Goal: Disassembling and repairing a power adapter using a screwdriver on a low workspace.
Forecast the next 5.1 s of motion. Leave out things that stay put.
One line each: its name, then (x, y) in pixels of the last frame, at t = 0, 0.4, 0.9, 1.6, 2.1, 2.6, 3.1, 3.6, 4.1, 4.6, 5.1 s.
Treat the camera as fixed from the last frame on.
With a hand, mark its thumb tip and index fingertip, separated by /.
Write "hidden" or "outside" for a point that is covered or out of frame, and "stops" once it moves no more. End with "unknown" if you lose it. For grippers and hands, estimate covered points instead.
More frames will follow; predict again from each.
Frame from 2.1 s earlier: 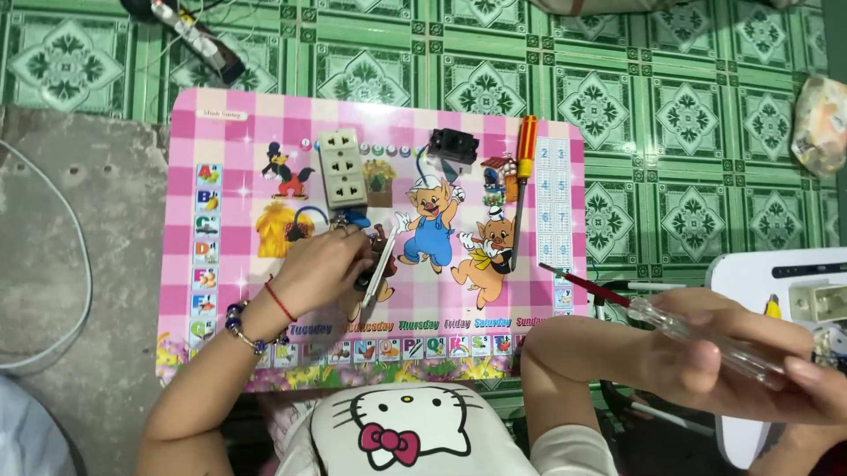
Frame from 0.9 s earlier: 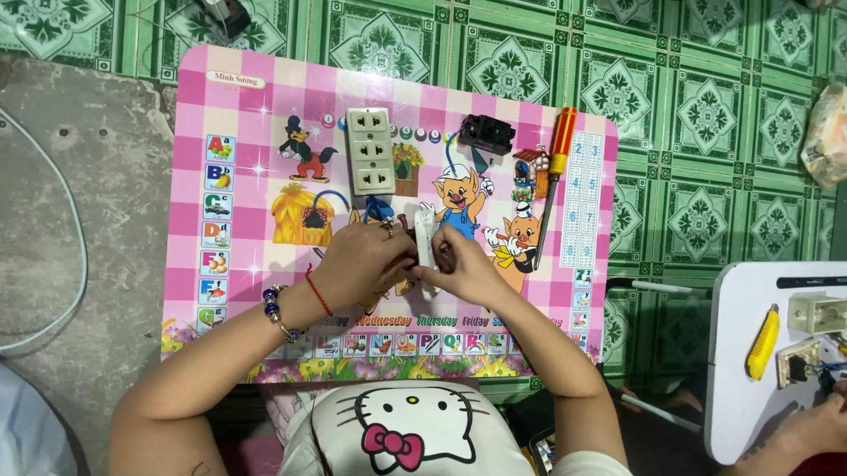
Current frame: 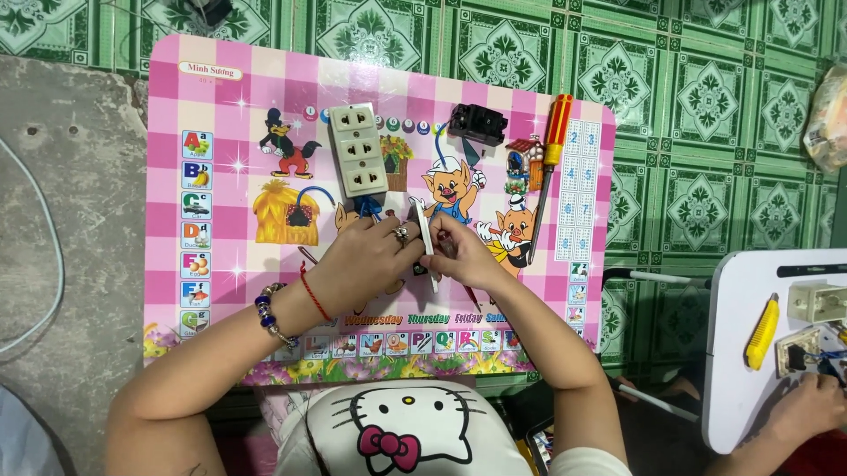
clear-handled tester screwdriver with red shaft: (466, 287) (465, 285) (466, 284) (463, 288) (464, 287) (465, 287) (468, 288) (464, 284) (452, 286) (499, 241) (440, 220)
white faceplate with dark electrical module: (423, 241) (424, 241) (419, 242) (411, 242) (410, 242) (410, 241) (411, 242) (410, 239) (408, 243) (398, 247) (402, 248)
left hand: (407, 245)/(417, 243) (414, 245)/(419, 236) (365, 195)/(368, 188) (410, 149)/(417, 145) (402, 142)/(411, 142) (408, 142)/(413, 150) (418, 146)/(423, 149) (389, 206)/(395, 202) (408, 263)/(402, 212) (397, 258)/(400, 218) (401, 259)/(403, 218)
right hand: (424, 262)/(434, 246) (423, 258)/(436, 243) (421, 259)/(434, 244) (412, 260)/(423, 244) (413, 259)/(424, 244) (413, 258)/(425, 243) (414, 259)/(427, 244) (414, 256)/(425, 240) (413, 261)/(422, 247) (600, 227)/(561, 216) (482, 230)/(473, 207)

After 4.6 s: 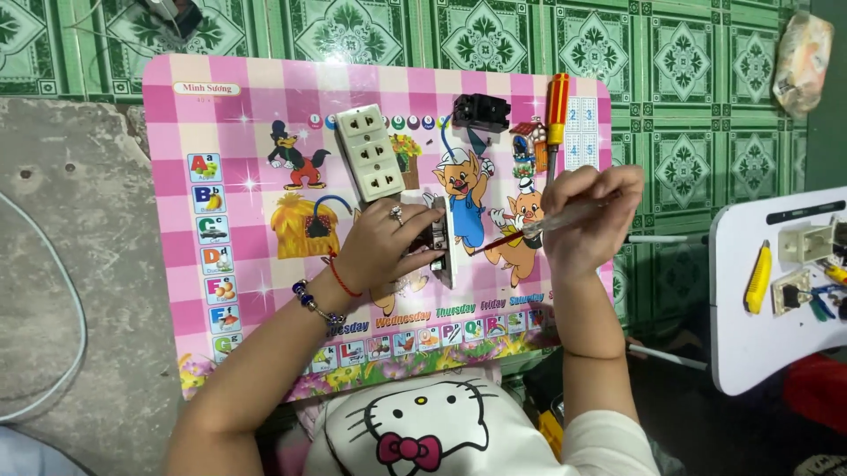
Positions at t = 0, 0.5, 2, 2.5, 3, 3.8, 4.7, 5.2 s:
clear-handled tester screwdriver with red shaft: (543, 225) (488, 210) hidden hidden hidden hidden hidden hidden
white faceplate with dark electrical module: (441, 239) (442, 239) (400, 237) (408, 238) (402, 238) (383, 241) hidden hidden
left hand: (439, 249)/(441, 211) (441, 251)/(442, 210) (420, 244)/(415, 219) (423, 243)/(419, 216) (423, 243)/(409, 218) (406, 243)/(392, 218) (396, 244)/(389, 216) (393, 242)/(384, 210)
right hand: (645, 203)/(604, 195) (535, 216)/(517, 194) (431, 209)/(443, 168) (440, 208)/(454, 181) (445, 209)/(456, 196) (447, 214)/(456, 206) (452, 211)/(457, 211) (454, 206)/(461, 203)

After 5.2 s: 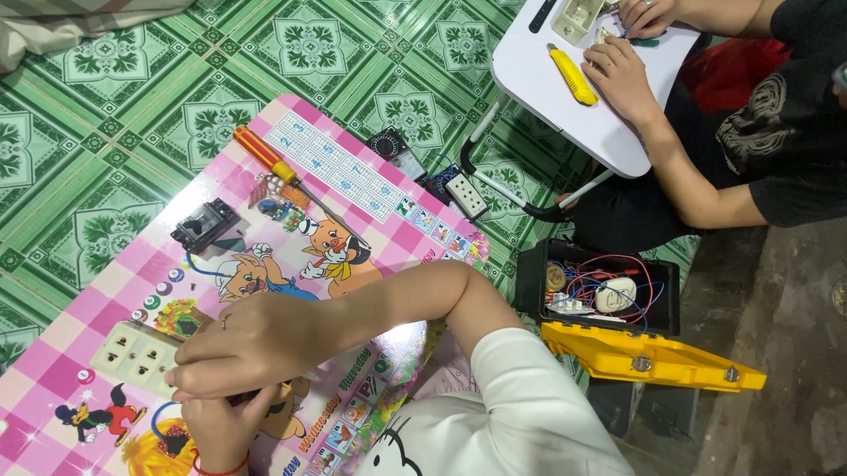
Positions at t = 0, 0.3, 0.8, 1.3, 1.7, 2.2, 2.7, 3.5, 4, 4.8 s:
clear-handled tester screwdriver with red shaft: hidden hidden hidden hidden (421, 98) (197, 369) (195, 369) hidden hidden hidden
left hand: (269, 376)/(234, 362) (271, 376)/(239, 368) (269, 377)/(236, 367) (275, 372)/(238, 372) (278, 384)/(240, 362) (278, 385)/(236, 376) (277, 384)/(240, 377) (279, 380)/(236, 370) (274, 376)/(229, 367) (274, 377)/(226, 380)
right hand: (193, 369)/(184, 371) (196, 374)/(182, 373) (195, 368)/(171, 371) (204, 375)/(172, 361) (507, 71)/(507, 30) (199, 374)/(173, 356) (200, 367)/(174, 356) (191, 376)/(167, 358) (202, 372)/(159, 371) (186, 382)/(151, 376)

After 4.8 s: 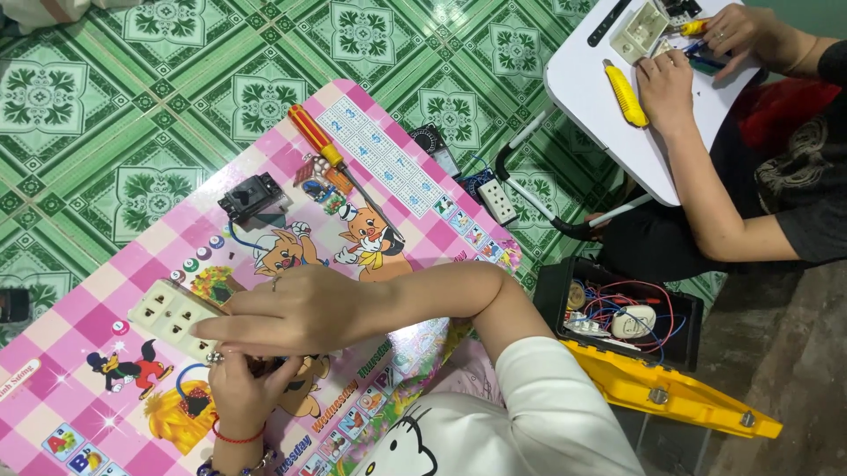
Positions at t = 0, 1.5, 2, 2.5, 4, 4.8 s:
left hand: (296, 349)/(251, 346) (292, 357)/(261, 336) (291, 362)/(261, 367) (291, 357)/(250, 347) (291, 362)/(252, 337) (293, 363)/(258, 333)
right hand: (231, 337)/(204, 326) (229, 356)/(202, 355) (230, 357)/(226, 345) (241, 348)/(224, 338) (245, 344)/(246, 341) (233, 352)/(234, 343)

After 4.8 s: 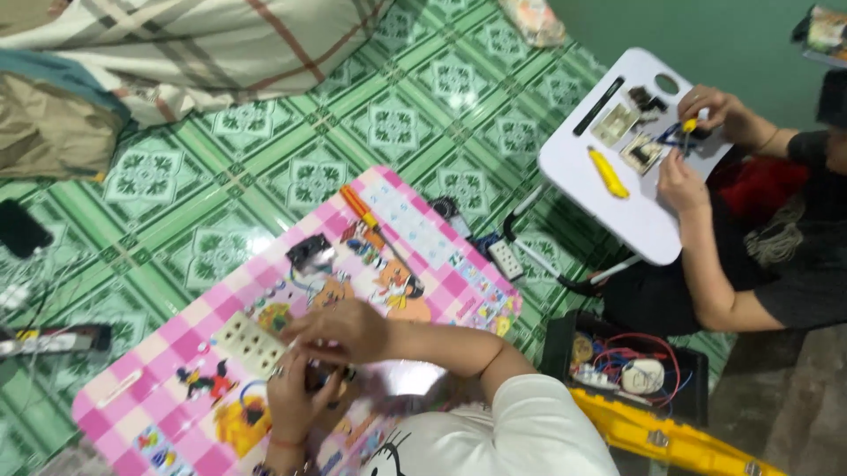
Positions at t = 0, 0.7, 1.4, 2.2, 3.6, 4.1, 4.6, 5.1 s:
white faceplate with dark electrical module: (327, 378) (333, 369) (339, 361) stops
left hand: (337, 372)/(311, 344) (334, 364)/(320, 363) (351, 357)/(331, 345) (348, 355)/(323, 340) (344, 357)/(319, 348) (349, 354)/(331, 342) (351, 348)/(329, 335) (350, 353)/(326, 328)
right hand: (299, 351)/(302, 342) (305, 345)/(300, 341) (321, 331)/(323, 323) (322, 329)/(325, 324) (322, 329)/(329, 324) (319, 335)/(318, 333) (325, 335)/(317, 335) (321, 332)/(310, 328)

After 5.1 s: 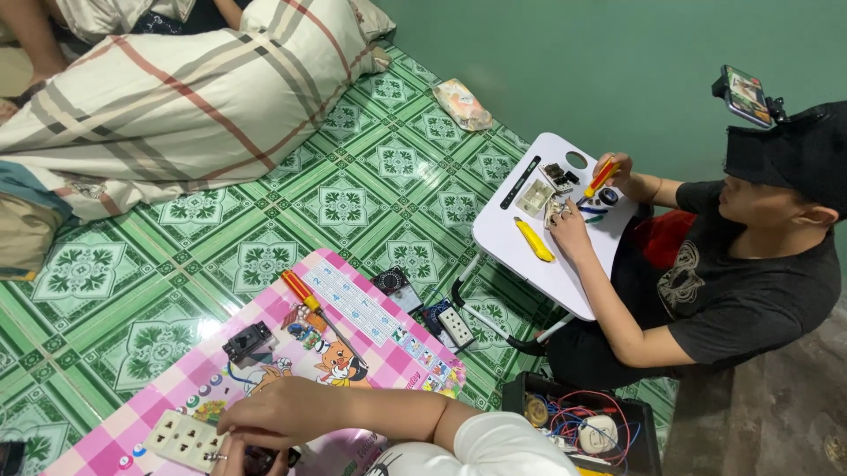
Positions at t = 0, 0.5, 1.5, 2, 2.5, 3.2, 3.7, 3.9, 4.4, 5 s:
white faceplate with dark electrical module: (266, 459) (276, 436) (286, 430) (287, 424) stops
left hand: (285, 448)/(258, 423) (292, 439)/(268, 414) (298, 437)/(273, 415) (297, 432)/(273, 411) stops
right hand: (242, 433)/(230, 430) (275, 410)/(260, 399) (302, 380)/(323, 337) (309, 391)/(334, 354) (305, 384)/(323, 344) (305, 382)/(327, 332) (301, 380)/(326, 330) (304, 381)/(322, 342) (316, 382)/(321, 346) (308, 381)/(324, 351)

